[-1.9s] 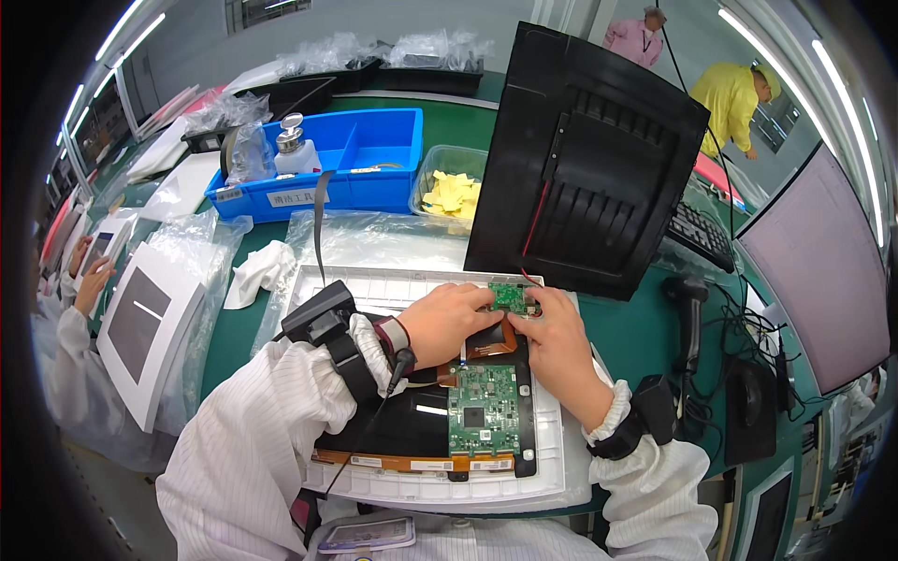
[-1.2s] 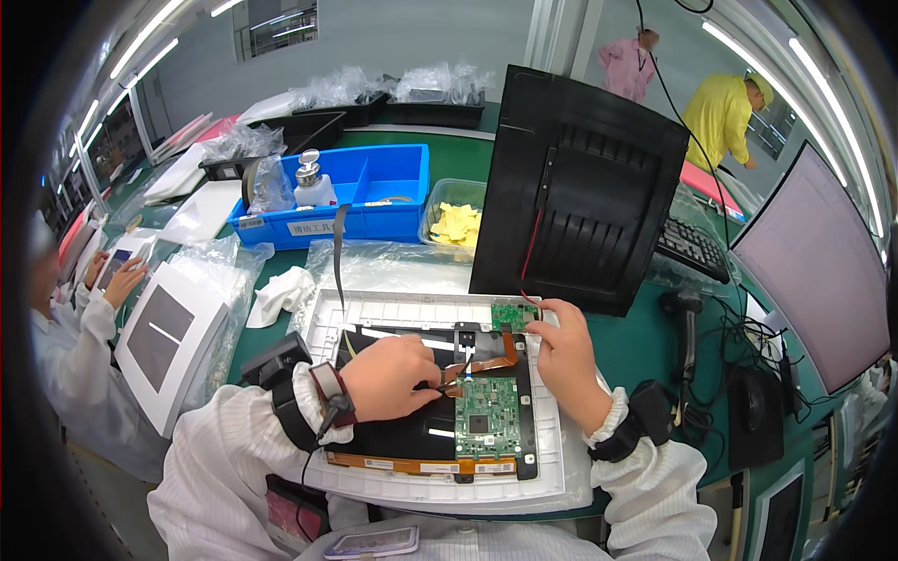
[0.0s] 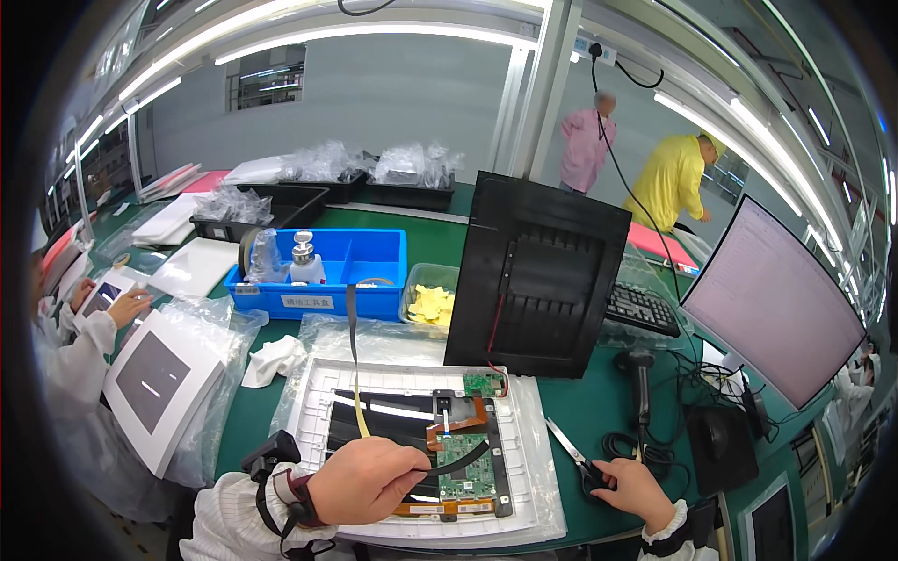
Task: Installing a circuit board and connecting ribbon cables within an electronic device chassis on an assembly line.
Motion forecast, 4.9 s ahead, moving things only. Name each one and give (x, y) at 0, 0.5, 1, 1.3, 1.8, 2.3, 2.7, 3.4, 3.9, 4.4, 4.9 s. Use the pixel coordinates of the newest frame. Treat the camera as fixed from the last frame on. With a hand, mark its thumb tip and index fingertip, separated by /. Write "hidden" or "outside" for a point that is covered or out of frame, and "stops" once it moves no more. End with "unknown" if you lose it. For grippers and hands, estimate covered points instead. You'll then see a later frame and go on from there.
black-handled scissors: (581, 461) (624, 434) (552, 476) (510, 490) (483, 494) (485, 495) (474, 492) (476, 488) (480, 480) (473, 491) (578, 449)
long black tape strip with yellow backing: (356, 391) (353, 388) (374, 372) (380, 371) (390, 375) (394, 377) (391, 370) (372, 374) (347, 388) stops
short piece of black tape: hidden hidden hidden hidden hidden hidden hidden hidden (425, 419) (457, 439) (443, 457)
left hand: (414, 479)/(420, 472) (419, 482)/(423, 471) (429, 447)/(430, 444) (436, 446)/(438, 440) (445, 453)/(444, 449) (446, 457)/(446, 452) (440, 453)/(442, 451) (425, 440)/(429, 440) (416, 397)/(436, 428) (443, 443)/(441, 445) (427, 465)/(424, 463)
right hand: (595, 494)/(596, 468) (611, 466)/(606, 441) (546, 510)/(529, 483) (497, 532)/(494, 483) (468, 531)/(475, 480) (468, 527)/(474, 483) (462, 525)/(469, 485) (464, 517)/(468, 482) (475, 512)/(485, 480) (492, 514)/(488, 484) (582, 474)/(595, 451)

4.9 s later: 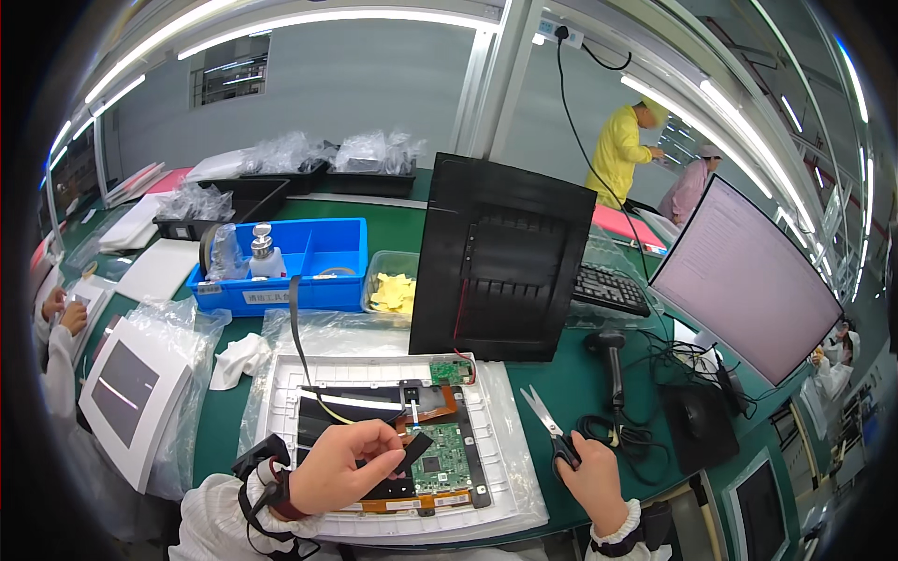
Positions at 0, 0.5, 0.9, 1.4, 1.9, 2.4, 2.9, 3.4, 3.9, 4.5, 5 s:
short piece of black tape: (415, 449) (461, 484) (463, 485) (458, 476) (464, 473) (465, 477) (465, 479) (466, 479) (468, 479) (481, 466) (493, 463)
yellow tape backing piece: hidden hidden hidden hidden hidden hidden hidden hidden hidden (456, 448) (385, 275)
left hand: (400, 458)/(397, 456) (452, 485)/(449, 488) (457, 480)/(456, 487) (457, 478)/(457, 464) (454, 480)/(460, 468) (456, 484)/(463, 471) (457, 485)/(463, 474) (457, 485)/(463, 474) (459, 488)/(465, 477) (436, 444)/(441, 441) (383, 272)/(386, 276)
right hand: (560, 459)/(572, 434) (479, 509)/(478, 492) (471, 504)/(466, 491) (464, 481)/(461, 474) (464, 481)/(464, 473) (468, 483)/(468, 477) (468, 485)/(467, 478) (469, 486)/(468, 479) (469, 490)/(470, 482) (488, 481)/(485, 478) (503, 465)/(500, 464)

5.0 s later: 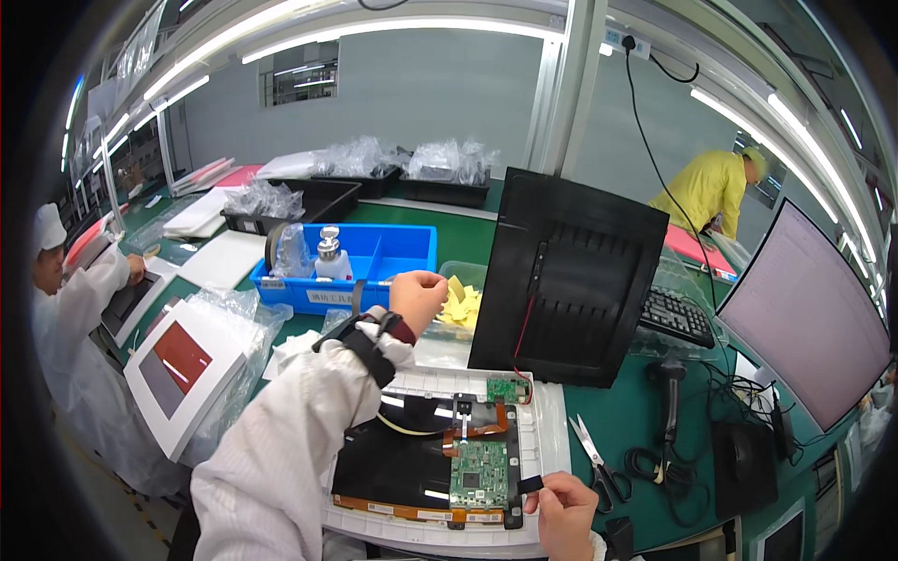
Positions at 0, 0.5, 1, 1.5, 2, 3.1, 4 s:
short piece of black tape: (530, 485) (524, 479) (512, 486) (510, 475) (508, 475) (506, 475) (515, 455)
left hand: (447, 283)/(451, 288) (467, 320)/(468, 320) (508, 496)/(518, 477) (491, 471)/(505, 458) (490, 470)/(507, 462) (489, 469)/(505, 460) (476, 417)/(486, 403)
right hand: (541, 489)/(538, 487) (530, 484)/(530, 475) (512, 495)/(511, 485) (549, 474)/(536, 471) (531, 483)/(519, 478) (535, 479)/(531, 481) (526, 471)/(528, 472)

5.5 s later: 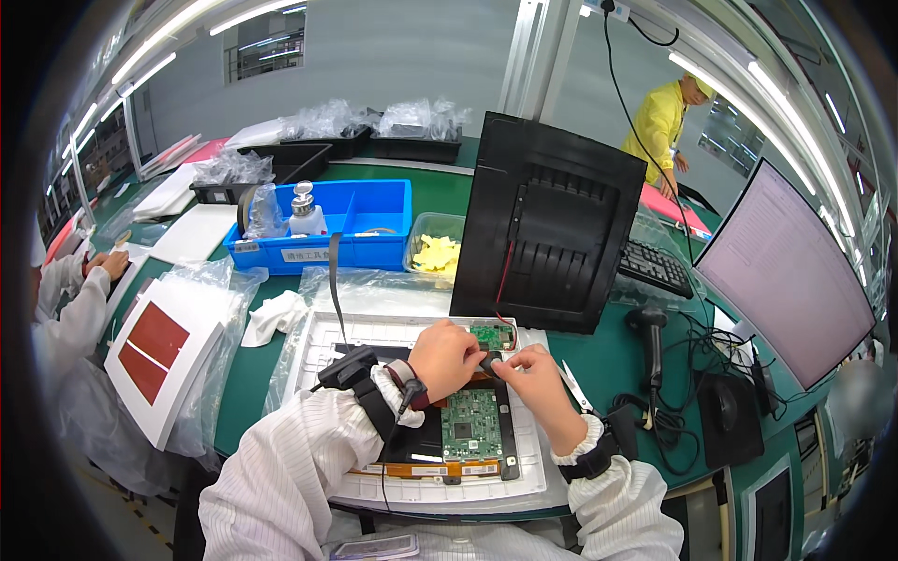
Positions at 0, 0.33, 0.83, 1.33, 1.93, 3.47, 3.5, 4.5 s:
short piece of black tape: (490, 363) (489, 366) (487, 372) (487, 375) (483, 373) (480, 380) (480, 379) (498, 376)
right hand: (492, 367)/(503, 371) (491, 370)/(502, 372) (492, 374)/(503, 377) (491, 378)/(503, 382) (492, 379)/(504, 384) (496, 386)/(515, 379) (496, 386)/(515, 379) (504, 375)/(513, 374)

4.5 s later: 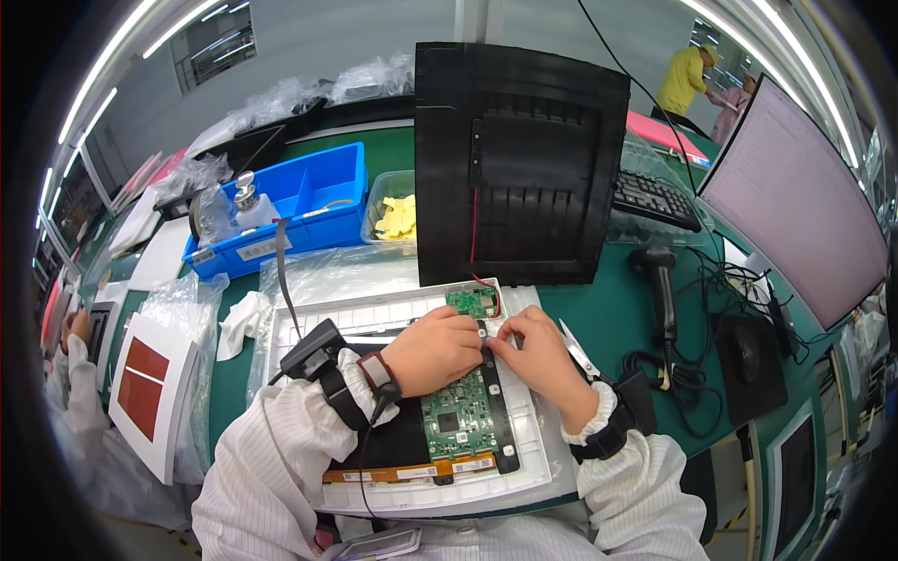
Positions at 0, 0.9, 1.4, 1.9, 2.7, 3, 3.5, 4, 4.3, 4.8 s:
short piece of black tape: (485, 348) (473, 359) (477, 355) (470, 351) (467, 348) stops
left hand: (468, 367)/(470, 365) (466, 358)/(466, 352) (447, 366)/(474, 365) (434, 360)/(463, 365) (432, 349)/(459, 347) (432, 351)/(456, 346) (363, 329)/(391, 321) (365, 378)/(361, 370) (363, 377)/(360, 373) (379, 372)/(374, 364)
right hand: (492, 345)/(503, 342) (485, 363)/(496, 356) (489, 350)/(493, 344) (487, 358)/(498, 343) (494, 346)/(498, 333) (492, 352)/(496, 337) (487, 356)/(495, 336) (594, 376)/(604, 361) (605, 395)/(616, 376) (612, 407)/(612, 371)

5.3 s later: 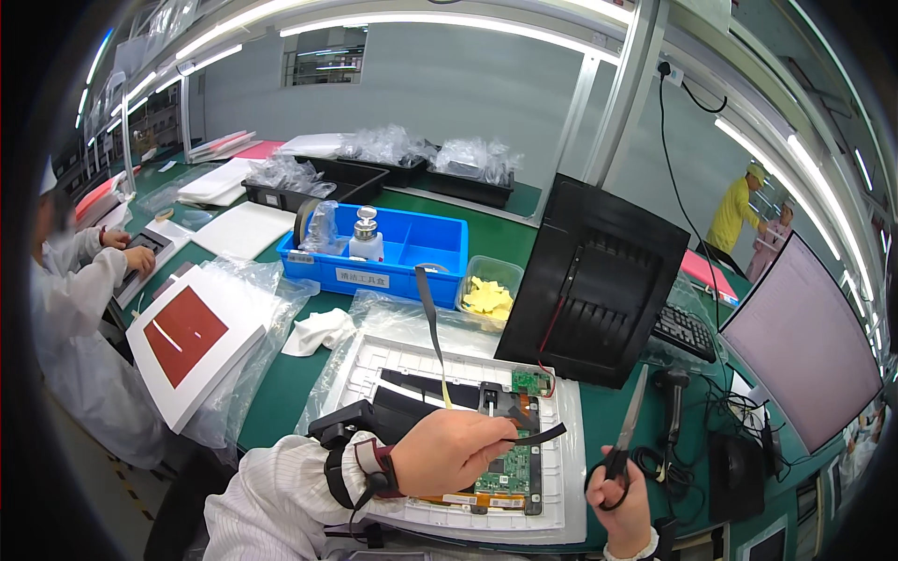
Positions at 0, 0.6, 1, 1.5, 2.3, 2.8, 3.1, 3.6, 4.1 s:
black-handled scissors: (620, 449) (539, 489) (524, 487) (518, 488) (516, 487) (508, 485) (537, 481) (622, 450) (605, 449)
long black tape strip with yellow backing: (443, 377) (439, 367) (437, 368) (437, 370) (441, 371) (387, 367) stops
short piece of black tape: hidden hidden hidden hidden (520, 431) (494, 429) (495, 430) (508, 431) (513, 470)
left hand: (500, 448)/(506, 437) (489, 444)/(492, 442) (491, 450)/(491, 446) (490, 450)/(490, 446) (488, 449)/(487, 445) (483, 428)/(487, 430) (487, 432)/(487, 427) (502, 437)/(499, 431) (515, 466)/(505, 473)
right hand: (611, 482)/(604, 449) (523, 530)/(533, 487) (505, 527)/(518, 487) (501, 524)/(516, 486) (504, 515)/(511, 490) (521, 511)/(520, 478) (550, 506)/(558, 474) (628, 475)/(639, 455) (515, 493)/(513, 480)

